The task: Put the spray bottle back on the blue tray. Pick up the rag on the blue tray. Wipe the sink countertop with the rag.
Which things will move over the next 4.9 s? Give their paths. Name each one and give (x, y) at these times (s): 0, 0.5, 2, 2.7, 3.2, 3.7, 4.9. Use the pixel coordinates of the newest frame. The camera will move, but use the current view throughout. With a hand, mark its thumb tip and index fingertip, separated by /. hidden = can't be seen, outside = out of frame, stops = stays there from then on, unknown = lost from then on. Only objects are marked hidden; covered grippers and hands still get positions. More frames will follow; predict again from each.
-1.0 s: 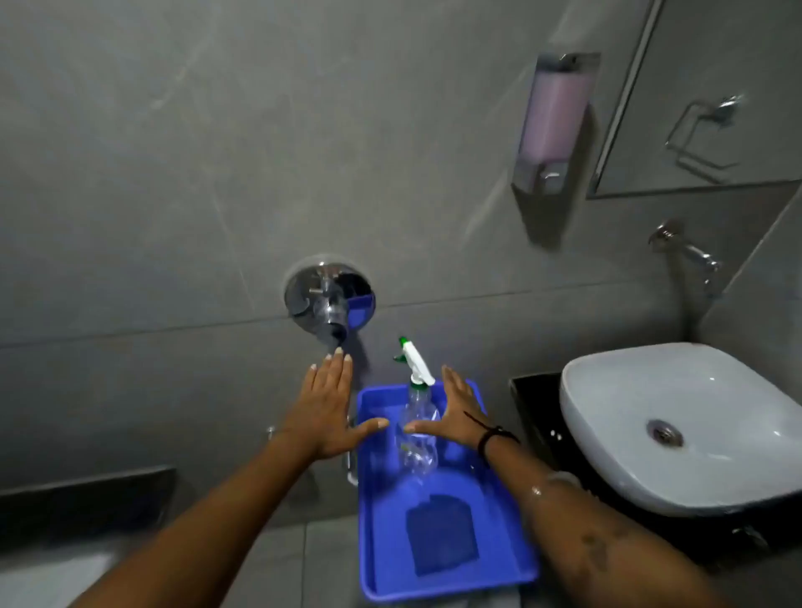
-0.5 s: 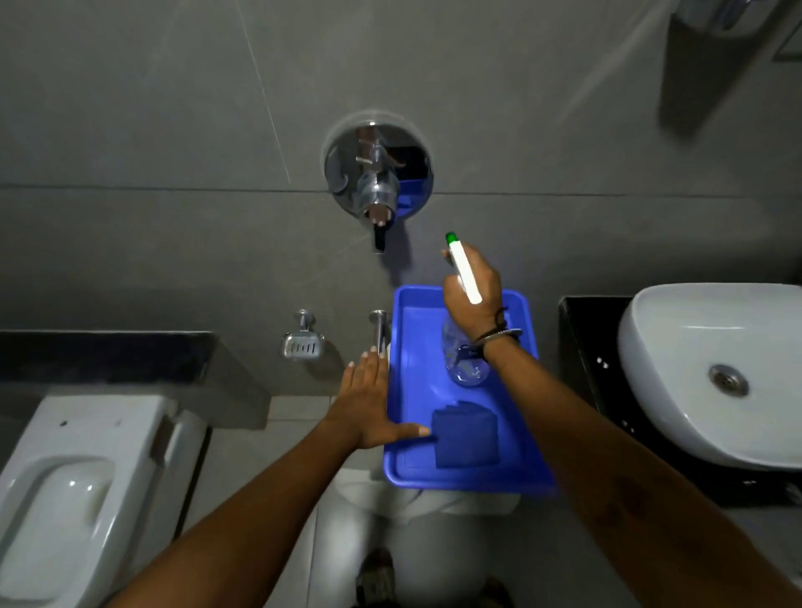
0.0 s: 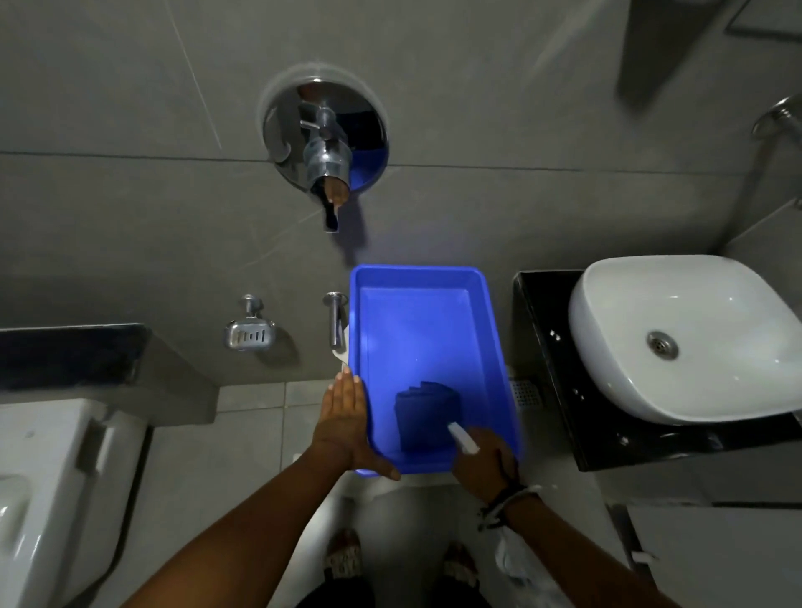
clear spray bottle with white and green nozzle: (505, 533) (509, 529) (425, 288) stops
blue rag: (427, 417) (427, 417) (428, 420) (569, 393) (625, 437) (586, 393) (626, 433)
left hand: (402, 472)/(353, 373) (405, 472)/(352, 374) (428, 415)/(416, 418) (584, 426)/(569, 401) (694, 525)/(635, 445) (644, 461)/(590, 391) (686, 518)/(632, 442)
right hand: (459, 450)/(457, 446) (453, 434)/(457, 442) (444, 411)/(458, 407) (682, 414)/(681, 416) (737, 382)/(726, 385) (689, 372)/(698, 385) (727, 390)/(739, 376)

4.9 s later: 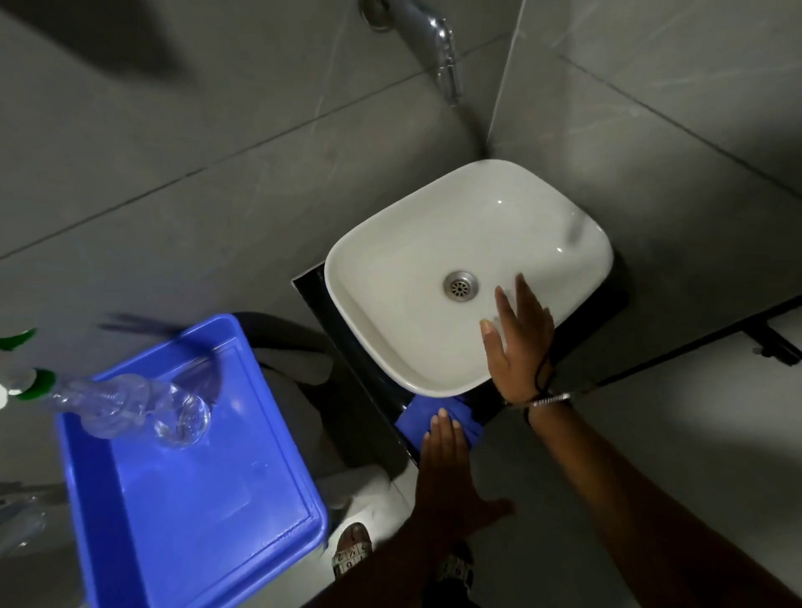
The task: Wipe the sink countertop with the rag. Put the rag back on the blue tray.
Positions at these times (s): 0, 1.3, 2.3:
blue rag: (437, 421) (605, 309) (437, 457)
left hand: (511, 494)/(450, 425) (452, 323)/(375, 295) (411, 466)/(375, 435)
right hand: (493, 336)/(507, 307) (558, 330)/(583, 307) (449, 483)/(430, 460)

